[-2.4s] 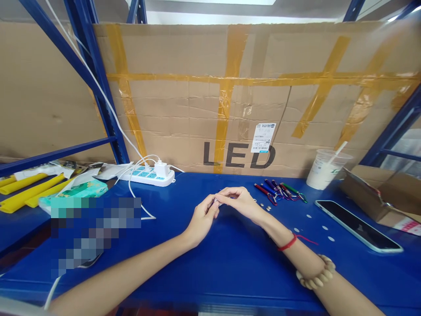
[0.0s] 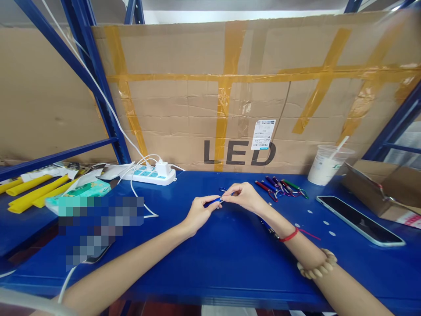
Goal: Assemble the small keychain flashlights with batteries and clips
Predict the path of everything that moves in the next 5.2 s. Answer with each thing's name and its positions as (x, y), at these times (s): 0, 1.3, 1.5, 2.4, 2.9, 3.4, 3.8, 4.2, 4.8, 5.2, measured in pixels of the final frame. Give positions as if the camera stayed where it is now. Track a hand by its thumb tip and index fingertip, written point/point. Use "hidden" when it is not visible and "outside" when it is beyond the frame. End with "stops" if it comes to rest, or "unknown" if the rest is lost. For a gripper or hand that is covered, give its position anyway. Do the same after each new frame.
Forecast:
left hand: (222, 201)/(224, 205) (223, 200)/(224, 203) (224, 199)/(225, 203) (224, 207)/(226, 213) (224, 204)/(226, 210) (225, 200)/(229, 203) (226, 198)/(231, 203) (223, 201)/(229, 207) (220, 199)/(224, 199) (217, 196)/(218, 193)

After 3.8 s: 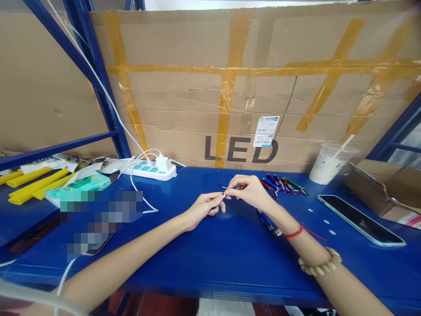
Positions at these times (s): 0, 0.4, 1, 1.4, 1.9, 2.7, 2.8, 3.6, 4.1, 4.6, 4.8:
blue keychain flashlight body: (219, 196) (216, 199) (211, 196) (211, 190) (211, 192) (214, 196) (214, 195) (210, 191) (213, 199) (212, 198) (214, 196)
left hand: (226, 194)/(231, 199) (224, 197)/(228, 203) (220, 195)/(224, 196) (217, 192)/(218, 190) (215, 190)/(219, 190) (222, 194)/(220, 197) (223, 195)/(217, 196) (218, 191)/(221, 188) (220, 200)/(220, 201) (219, 198)/(213, 200) (222, 197)/(216, 199)
right hand: (223, 190)/(228, 193) (220, 196)/(225, 198) (218, 194)/(223, 197) (218, 192)/(217, 193) (224, 192)/(219, 190) (222, 192)/(225, 193) (221, 192)/(224, 193) (218, 189)/(219, 185) (219, 198)/(221, 198) (219, 195)/(221, 199) (220, 193)/(223, 196)

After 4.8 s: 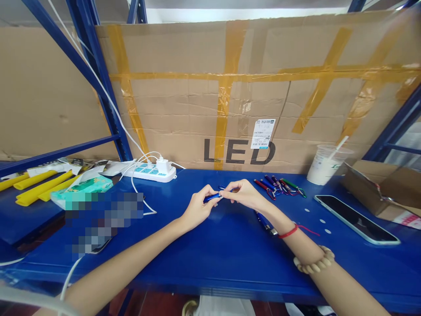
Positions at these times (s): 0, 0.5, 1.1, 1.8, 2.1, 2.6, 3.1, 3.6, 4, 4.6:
blue keychain flashlight body: (212, 197) (205, 187) (199, 188) (197, 191) (199, 191) (210, 202) (210, 206) (208, 203) (209, 206) (210, 198)
small silver flashlight cap: hidden hidden hidden hidden hidden (219, 197) (214, 204) (214, 198) (212, 207) hidden
left hand: (220, 197)/(214, 200) (212, 188)/(211, 188) (206, 182)/(203, 186) (205, 190)/(201, 193) (208, 192)/(204, 195) (215, 200)/(205, 211) (217, 207)/(209, 218) (214, 202)/(208, 213) (211, 205)/(207, 214) (214, 203)/(214, 202)
right hand: (218, 193)/(221, 197) (228, 179)/(230, 182) (234, 192)/(237, 192) (241, 191)/(244, 190) (242, 198)/(242, 195) (221, 192)/(220, 192) (213, 203)/(216, 203) (213, 198)/(215, 200) (212, 206)/(215, 208) (215, 199)/(218, 200)

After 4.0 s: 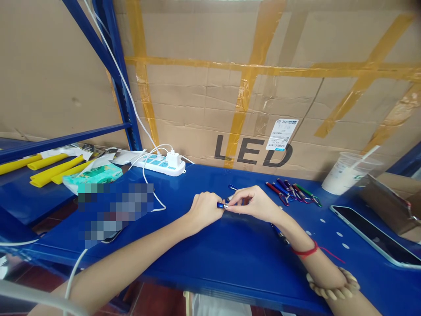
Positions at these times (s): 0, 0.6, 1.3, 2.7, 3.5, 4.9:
blue keychain flashlight body: (220, 205) (223, 197) (225, 196) (224, 189) (226, 197) (217, 197)
small silver flashlight cap: (226, 207) hidden hidden (234, 182) (235, 195) hidden
left hand: (222, 205)/(218, 213) (227, 203)/(226, 202) (228, 196)/(235, 195) (230, 190)/(230, 187) (235, 198)/(237, 196) (228, 200)/(225, 200)
right hand: (227, 208)/(227, 208) (230, 200)/(230, 200) (236, 194)/(232, 197) (238, 184)/(234, 183) (239, 196)/(235, 195) (224, 199)/(226, 199)

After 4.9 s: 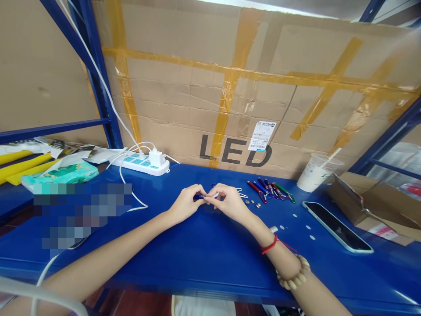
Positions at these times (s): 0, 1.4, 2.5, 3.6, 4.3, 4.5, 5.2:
blue keychain flashlight body: (199, 197) (204, 190) (206, 196) (205, 191) stops
left hand: (209, 199)/(206, 199) (212, 193)/(212, 189) (208, 197)/(214, 197) (209, 192)/(213, 191) stops
right hand: (205, 198)/(207, 198) (215, 185)/(216, 186) (212, 193)/(212, 194) (213, 187)/(212, 187) (211, 189)/(212, 189) stops

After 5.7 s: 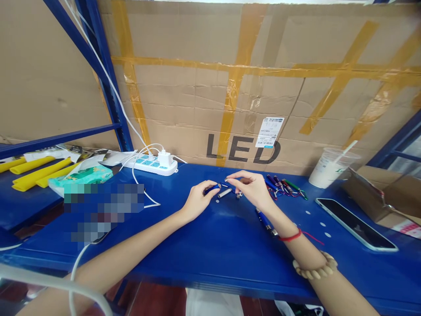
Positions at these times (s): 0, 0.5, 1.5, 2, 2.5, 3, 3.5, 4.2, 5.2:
small silver flashlight cap: (226, 180) (221, 187) (221, 189) (232, 174) hidden hidden hidden hidden hidden
left hand: (219, 189)/(220, 187) (220, 189)/(224, 191) (221, 192)/(223, 195) (221, 186)/(219, 188) (218, 182)/(216, 187) (218, 183)/(217, 189) (218, 183)/(217, 189) (217, 181)/(219, 187) (221, 191)/(224, 195)
right hand: (226, 181)/(225, 181) (222, 187)/(221, 187) (222, 189)/(219, 190) (233, 175)/(235, 177) (238, 184)/(239, 182) (245, 189)/(245, 187) (249, 195)/(248, 191) (240, 194)/(240, 193) (227, 187)/(225, 188)

